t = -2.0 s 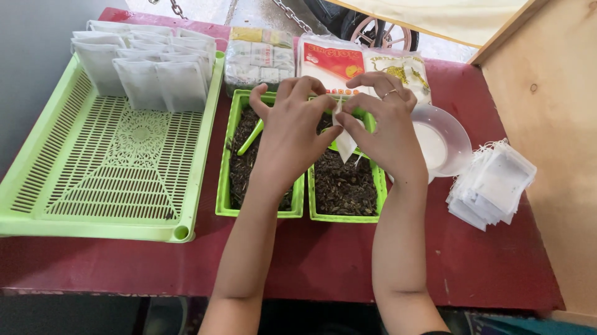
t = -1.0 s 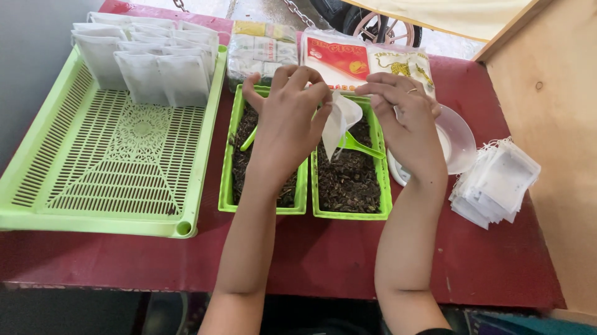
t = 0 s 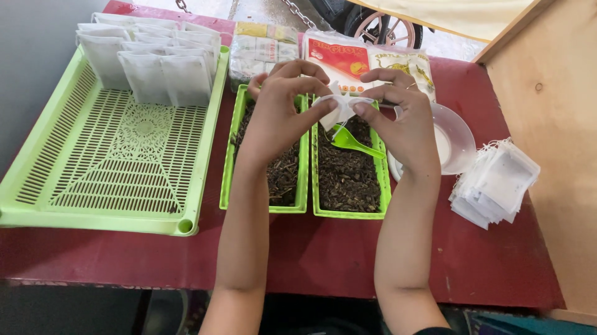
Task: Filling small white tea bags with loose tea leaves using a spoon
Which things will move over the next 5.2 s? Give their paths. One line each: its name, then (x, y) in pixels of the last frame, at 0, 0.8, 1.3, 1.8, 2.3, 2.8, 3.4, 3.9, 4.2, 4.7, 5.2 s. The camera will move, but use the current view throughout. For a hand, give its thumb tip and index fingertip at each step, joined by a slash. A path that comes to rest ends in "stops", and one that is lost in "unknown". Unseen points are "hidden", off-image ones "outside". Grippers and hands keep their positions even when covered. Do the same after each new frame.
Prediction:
white drawstring tea bag: (338, 108) (340, 105) (337, 109) (318, 108) (317, 110) (319, 113) stops
green plastic spoon: (354, 143) (354, 143) (354, 143) (354, 143) (353, 142) (347, 134) (356, 105) (352, 133) (354, 123) (360, 126) (369, 119)
left hand: (339, 102)/(331, 104) (353, 128)/(346, 93) (338, 149)/(326, 81) (304, 129)/(300, 109) (295, 126)/(294, 112) (299, 126)/(297, 113) (302, 128)/(300, 113) (302, 127)/(301, 113) (304, 128)/(300, 114) (303, 127)/(301, 112) (300, 130)/(299, 116)
right hand: (353, 103)/(356, 102) (355, 99)/(363, 90) (362, 100)/(371, 90) (353, 129)/(355, 102) (367, 156)/(370, 150) (360, 125)/(363, 120) (370, 107)/(371, 100) (362, 128)/(363, 125) (367, 115)/(367, 111) (376, 114)/(376, 114) (392, 103)/(395, 106)

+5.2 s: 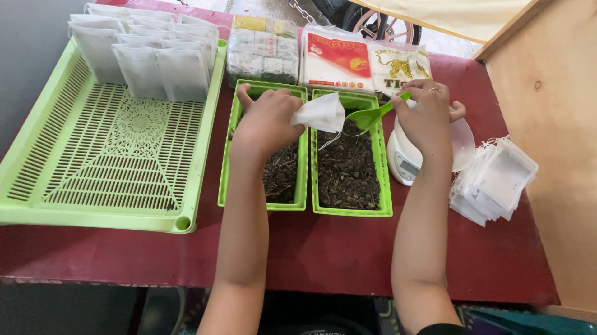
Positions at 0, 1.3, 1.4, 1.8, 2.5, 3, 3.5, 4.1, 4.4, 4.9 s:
white drawstring tea bag: (321, 113) (313, 115) (313, 115) (327, 117) (329, 108) (317, 99) (328, 96) (351, 96) (357, 83) (367, 74)
green plastic spoon: (373, 114) (373, 110) (378, 107) (380, 103) (372, 92) (382, 95) (359, 131) (351, 128) stops
left hand: (300, 126)/(299, 111) (291, 129)/(289, 125) (291, 130)/(288, 126) (309, 135)/(301, 129) (328, 131)/(315, 127) (308, 117)/(293, 124) (322, 120)/(311, 108) (337, 116)/(329, 98) (337, 100)/(329, 99) (341, 114)/(335, 104)
right hand: (394, 99)/(396, 102) (400, 93)/(400, 99) (407, 89)/(407, 94) (413, 86)/(406, 89) (396, 100)/(390, 92) (411, 85)/(409, 85) (374, 111)/(381, 98) (365, 99)/(373, 96) (356, 105)/(364, 89) (365, 106)/(365, 96)

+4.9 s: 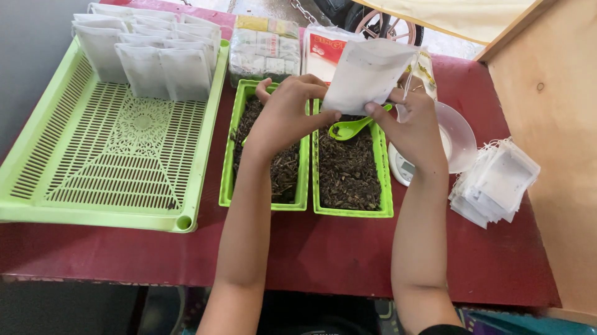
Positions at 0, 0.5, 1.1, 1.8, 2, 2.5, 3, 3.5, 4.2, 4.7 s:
white drawstring tea bag: (368, 75) (373, 69) (372, 74) (362, 72) (367, 79) (361, 105) (363, 102) (326, 94) (335, 106) (343, 121)
left hand: (342, 115)/(336, 104) (334, 104)/(337, 103) (341, 111)/(343, 111) (345, 118)/(341, 103) (342, 119)/(342, 106) (357, 97)/(349, 91) (361, 100)/(342, 96) (321, 82)/(319, 81) (331, 92)/(329, 93) (343, 110)/(340, 101)
right hand: (366, 107)/(366, 97) (358, 108)/(359, 101) (352, 114)/(362, 117) (357, 115)/(361, 100) (358, 107)/(359, 100) (364, 100)/(370, 107) (358, 96)/(383, 105) (372, 96)/(378, 115) (351, 117)/(348, 95) (349, 117)/(357, 111)

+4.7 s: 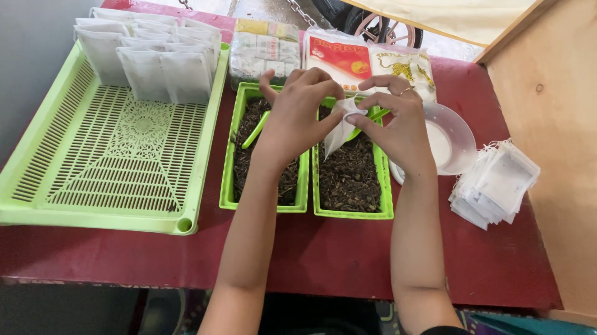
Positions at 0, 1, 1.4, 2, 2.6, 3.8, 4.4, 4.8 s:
green plastic spoon: (358, 128) (358, 128) (358, 128) (358, 128) (358, 128) (352, 133) (345, 135) (349, 133)
left hand: (343, 112)/(339, 104) (334, 106)/(333, 108) (337, 109)/(336, 108) (363, 143)/(354, 101) (324, 135)/(318, 120) (321, 130)/(314, 112) stops
right hand: (348, 119)/(356, 113) (361, 111)/(369, 107) (357, 114)/(360, 99) (364, 111)/(366, 103) (379, 115)/(375, 92) (387, 115)/(388, 114) (371, 115)/(375, 116) (364, 106)/(368, 106)

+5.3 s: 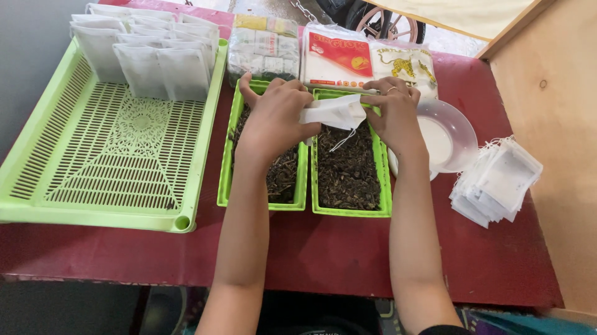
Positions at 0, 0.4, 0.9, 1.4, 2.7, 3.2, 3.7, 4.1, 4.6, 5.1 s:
white drawstring tea bag: (335, 113) (335, 113) (335, 115) (325, 115) (331, 112) (331, 106) (324, 105) (331, 103) (340, 103) (347, 114)
green plastic spoon: (354, 126) (359, 125) (375, 119) (381, 115) (376, 88) (403, 65) (358, 122) (350, 125) stops
left hand: (320, 127)/(310, 108) (320, 127)/(309, 110) (320, 128)/(309, 111) (310, 128)/(297, 117) (329, 134)/(309, 129) (333, 126)/(314, 131) (325, 125)/(305, 120) (329, 122)/(311, 116) (348, 130)/(327, 95) (341, 117)/(345, 106)
right hand: (363, 110)/(359, 106) (364, 122)/(364, 120) (388, 106)/(392, 111) (406, 96)/(407, 104) (407, 102)/(404, 91) (446, 83)/(442, 72) (379, 107)/(382, 113) (351, 120)/(353, 111) (363, 98)/(367, 93) (352, 105)/(352, 98)

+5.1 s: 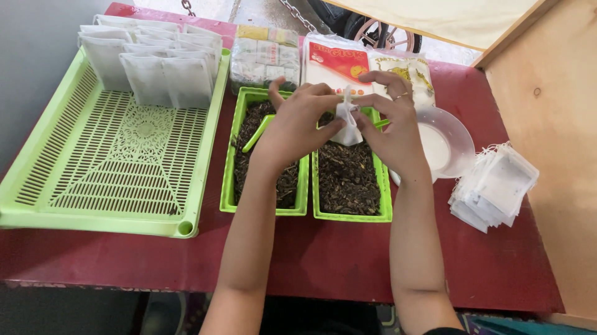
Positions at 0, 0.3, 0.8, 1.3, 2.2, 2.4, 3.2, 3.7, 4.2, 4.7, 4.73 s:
white drawstring tea bag: (347, 122) (348, 113) (353, 92) (363, 81) (372, 100) (370, 98) (356, 90) (360, 80) (362, 104) (360, 118) (362, 118)
left hand: (341, 124)/(345, 114) (347, 160)/(338, 97) (349, 131)/(343, 112) (343, 123)/(342, 114) (353, 136)/(349, 118) (345, 132)/(343, 123) (348, 115)/(335, 122) (344, 126)/(340, 120) (340, 131)/(336, 122) (356, 122)/(331, 92) (357, 121)/(332, 96)
right hand: (352, 113)/(352, 106) (375, 107)/(376, 101) (355, 137)/(370, 121) (359, 119)/(367, 116) (362, 121)/(365, 96) (359, 120)/(357, 99) (349, 125)/(352, 104) (355, 120)/(356, 102) (357, 121)/(359, 90) (356, 113)/(370, 111) (356, 113)/(370, 112)

